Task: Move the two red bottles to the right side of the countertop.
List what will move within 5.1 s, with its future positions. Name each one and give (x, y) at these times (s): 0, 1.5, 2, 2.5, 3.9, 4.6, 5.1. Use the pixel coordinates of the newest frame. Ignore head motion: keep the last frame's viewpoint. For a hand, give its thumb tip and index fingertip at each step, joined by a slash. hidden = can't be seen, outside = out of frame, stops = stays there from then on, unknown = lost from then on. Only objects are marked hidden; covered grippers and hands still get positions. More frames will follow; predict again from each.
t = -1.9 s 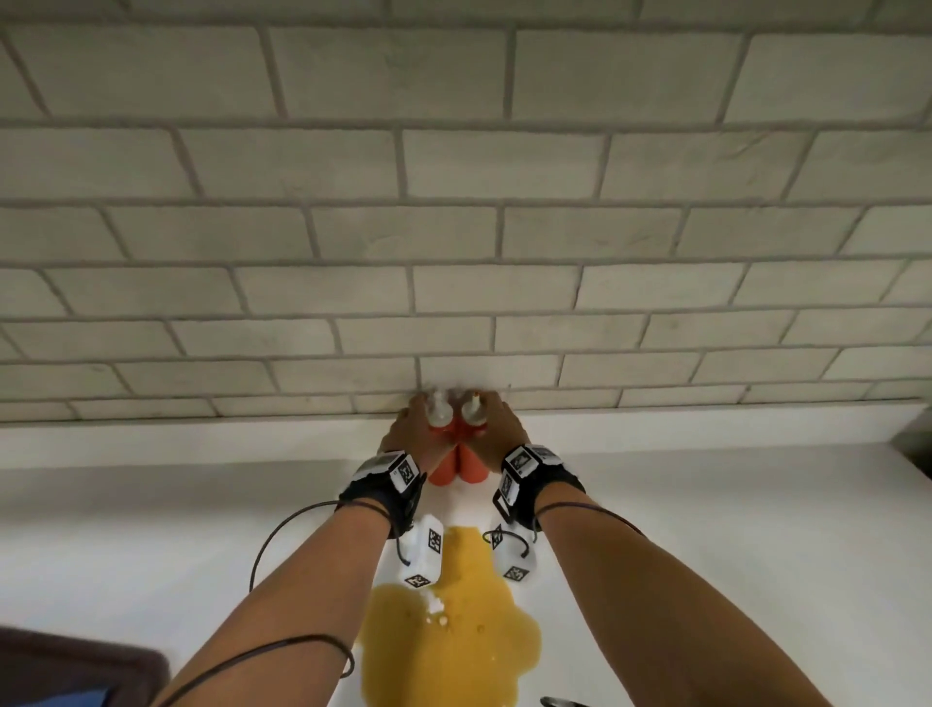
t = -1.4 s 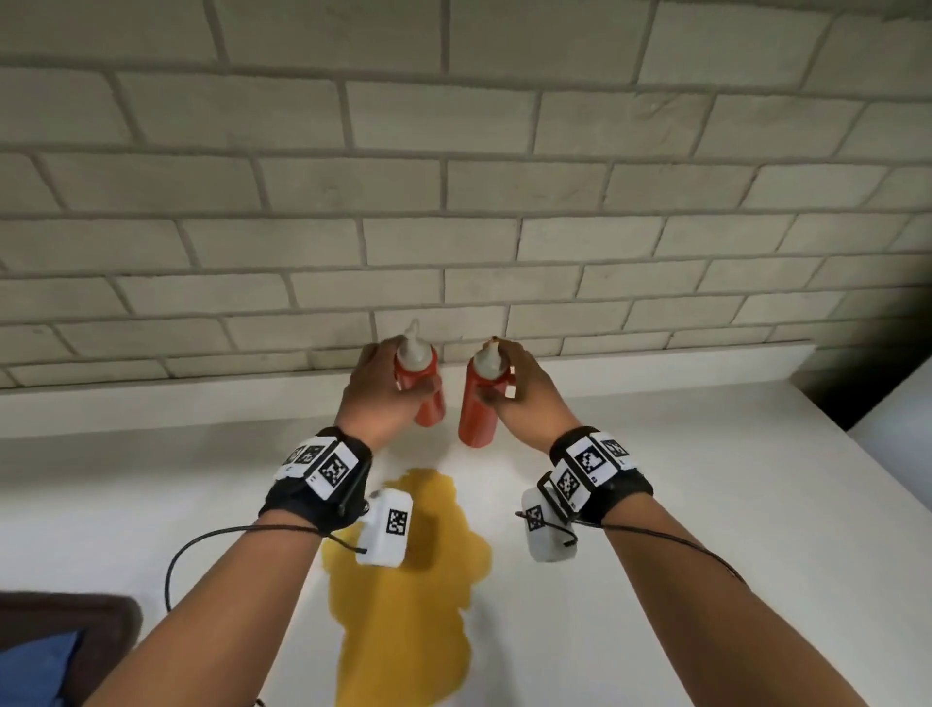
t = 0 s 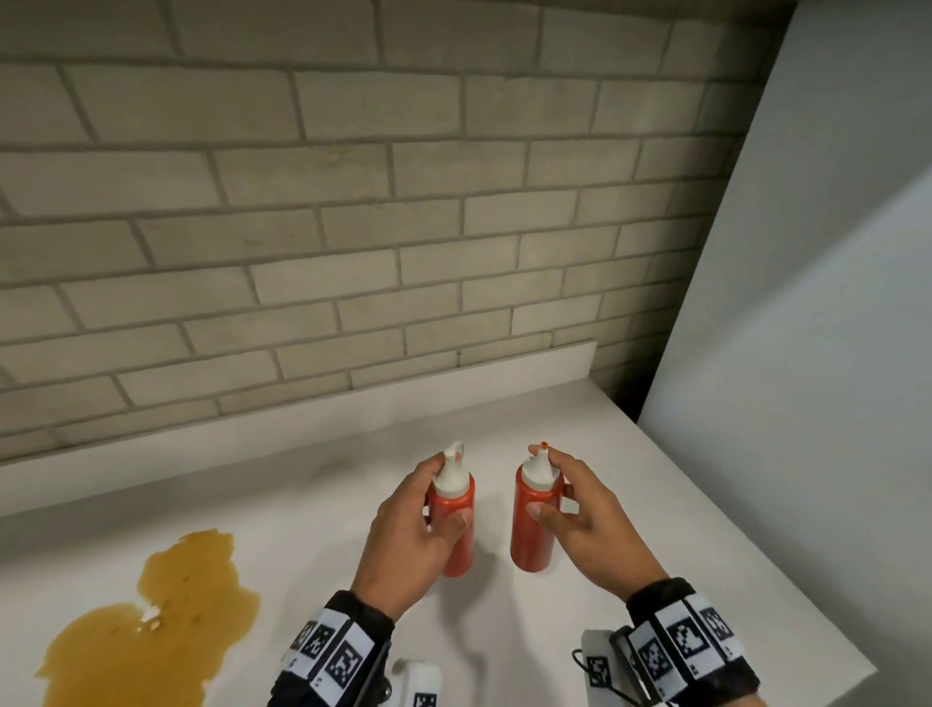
red squeeze bottle: (453, 518) (483, 382) stops
red squeeze bottle: (534, 513) (508, 376) stops
left hand: (462, 515)/(454, 455) (500, 363)/(479, 340) (498, 433)/(474, 404) unknown
right hand: (534, 506)/(534, 449) (508, 364)/(504, 342) (545, 436)/(541, 409) unknown

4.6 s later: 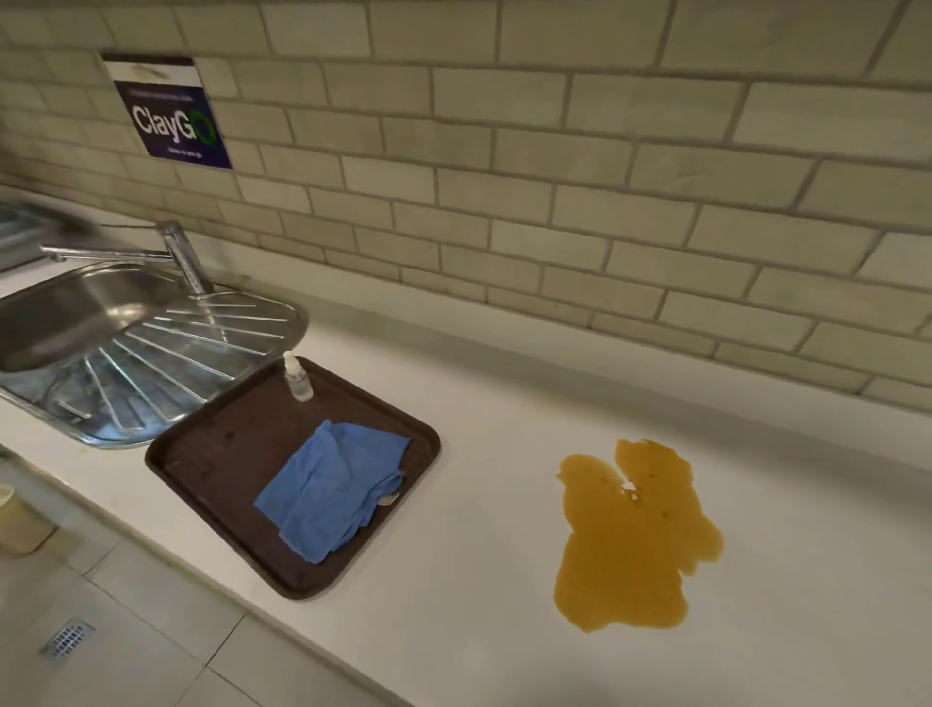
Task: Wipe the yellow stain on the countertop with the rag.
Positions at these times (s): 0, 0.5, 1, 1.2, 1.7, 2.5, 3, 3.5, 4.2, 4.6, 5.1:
blue rag: (333, 487) (333, 487) (326, 485) (324, 492) (325, 493) (493, 544) outside (714, 655) (552, 573) (600, 641) (611, 636)
small clear spray bottle: (297, 378) (297, 378) (293, 368) (294, 374) (309, 370) (449, 414) (525, 446) (552, 434) (521, 434) (525, 480) (550, 487)

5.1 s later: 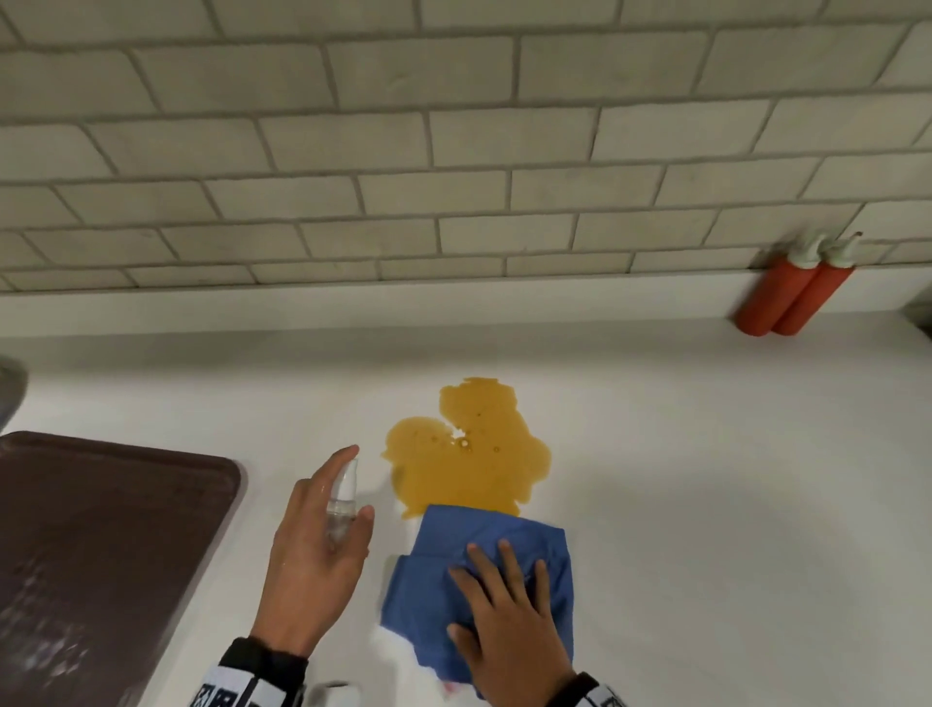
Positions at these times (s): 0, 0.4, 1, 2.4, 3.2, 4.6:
blue rag: (475, 586) (509, 535) (509, 401) (444, 414) (440, 448) (394, 382)
small clear spray bottle: (342, 496) (349, 465) (357, 423) (276, 457) (282, 454) (290, 408)
left hand: (368, 511)/(356, 450) (366, 464)/(361, 413) (370, 434)/(365, 382) (291, 461)/(295, 419) (298, 460)/(301, 415) (299, 423)/(301, 376)
right hand: (447, 651)/(453, 596) (486, 561)/(509, 493) (486, 424)/(490, 371) (402, 431)/(427, 388) (396, 476)/(420, 415) (352, 414)/(366, 363)

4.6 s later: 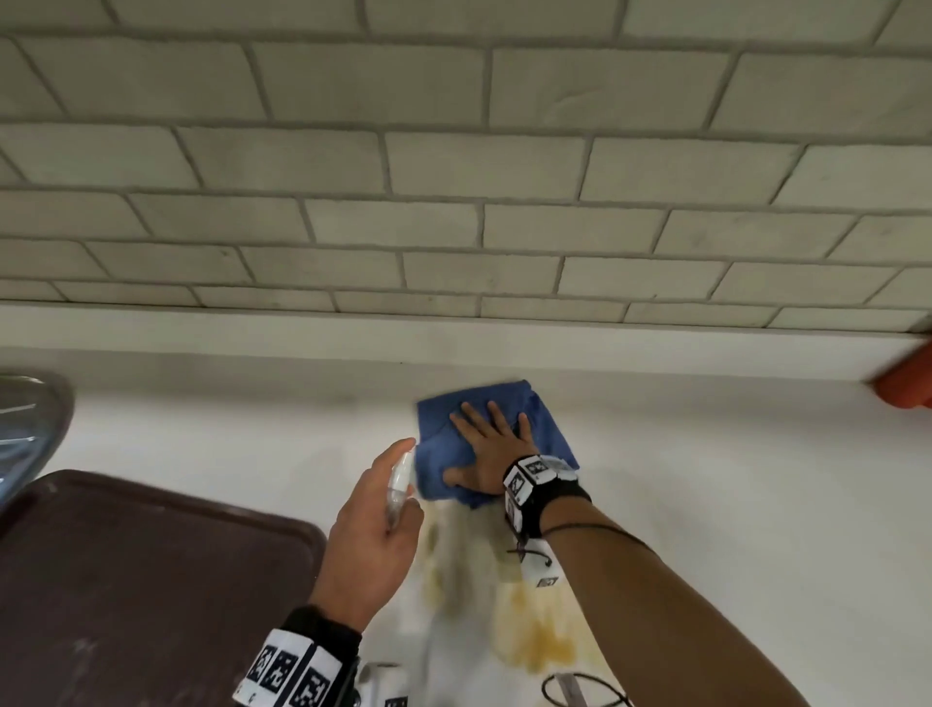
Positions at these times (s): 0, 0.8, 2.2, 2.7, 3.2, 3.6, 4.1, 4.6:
blue rag: (491, 439) (519, 423) (560, 533) (538, 479) (531, 443) (457, 430) (585, 531) (579, 422)
small clear spray bottle: (399, 485) (373, 491) (372, 524) (380, 510) (376, 503) (338, 477) (372, 420) (391, 424)
left hand: (408, 503)/(412, 446) (387, 504)/(396, 448) (389, 536)/(399, 481) (394, 525)/(403, 469) (390, 520)/(399, 463) (353, 489)/(356, 433) (386, 422)/(384, 388) (404, 426)/(403, 395)
right hand: (445, 475)/(455, 411) (466, 448)/(480, 398) (577, 453)/(577, 448) (481, 497)/(481, 492) (495, 466)/(509, 423) (418, 482)/(406, 429) (542, 578)/(515, 506) (535, 452)/(530, 397)

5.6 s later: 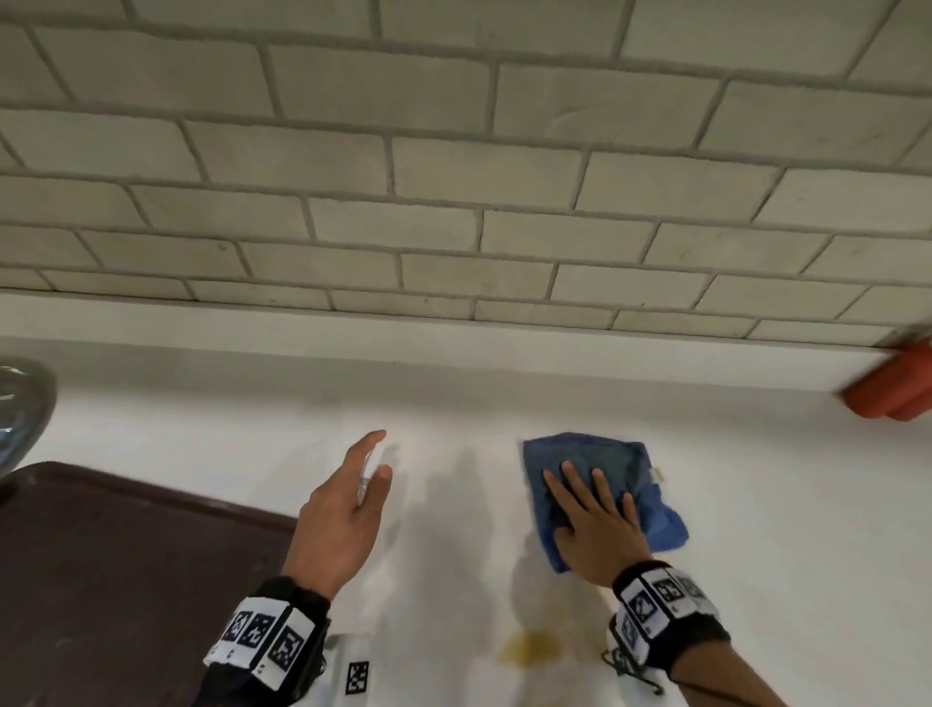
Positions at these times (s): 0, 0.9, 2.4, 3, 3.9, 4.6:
blue rag: (597, 496) (678, 584) outside (698, 545) (520, 457) (508, 523)
small clear spray bottle: (368, 472) (458, 652) (355, 692) (412, 574) (337, 568) (318, 565)
left hand: (389, 466)/(388, 430) (477, 642)/(470, 589) (379, 687)/(384, 622) (427, 572)/(429, 545) (360, 559)/(354, 521) (338, 557)/(344, 520)
right hand: (556, 523)/(548, 471) (646, 631)/(627, 598) outside (638, 552)/(639, 510) (476, 482)/(472, 447) (454, 560)/(461, 511)

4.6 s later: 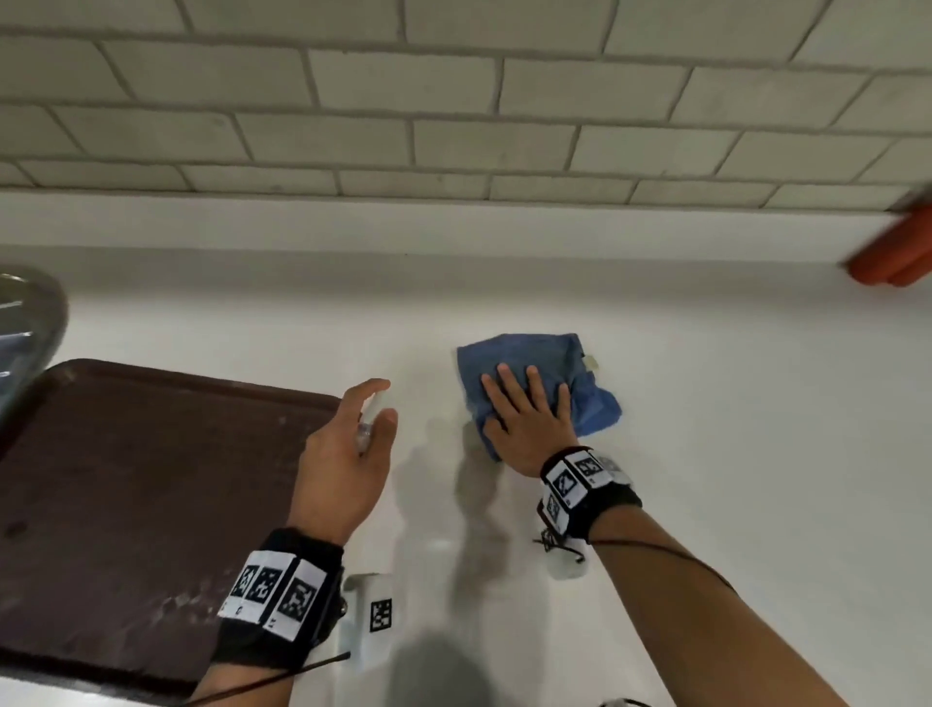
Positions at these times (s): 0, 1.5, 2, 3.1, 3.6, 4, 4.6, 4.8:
blue rag: (534, 388) (834, 580) (803, 579) (633, 461) (580, 410) (569, 320) (522, 450) (564, 482)
small clear spray bottle: (370, 420) (632, 569) (658, 581) (460, 498) (397, 411) (395, 391) (562, 276) (585, 279)
left hand: (388, 412)/(388, 382) (653, 567)/(652, 525) (681, 577)/(678, 535) (483, 493)/(481, 454) (418, 404)/(418, 371) (414, 381)/(410, 348) (565, 281)/(564, 269) (588, 286)/(586, 272)
right hand: (488, 420)/(488, 384) (777, 622)/(753, 557) (758, 640)/(728, 575) (580, 496)/(563, 439) (526, 445)/(524, 400) (511, 342)/(515, 308) (473, 536)/(450, 491) (541, 551)/(522, 516)

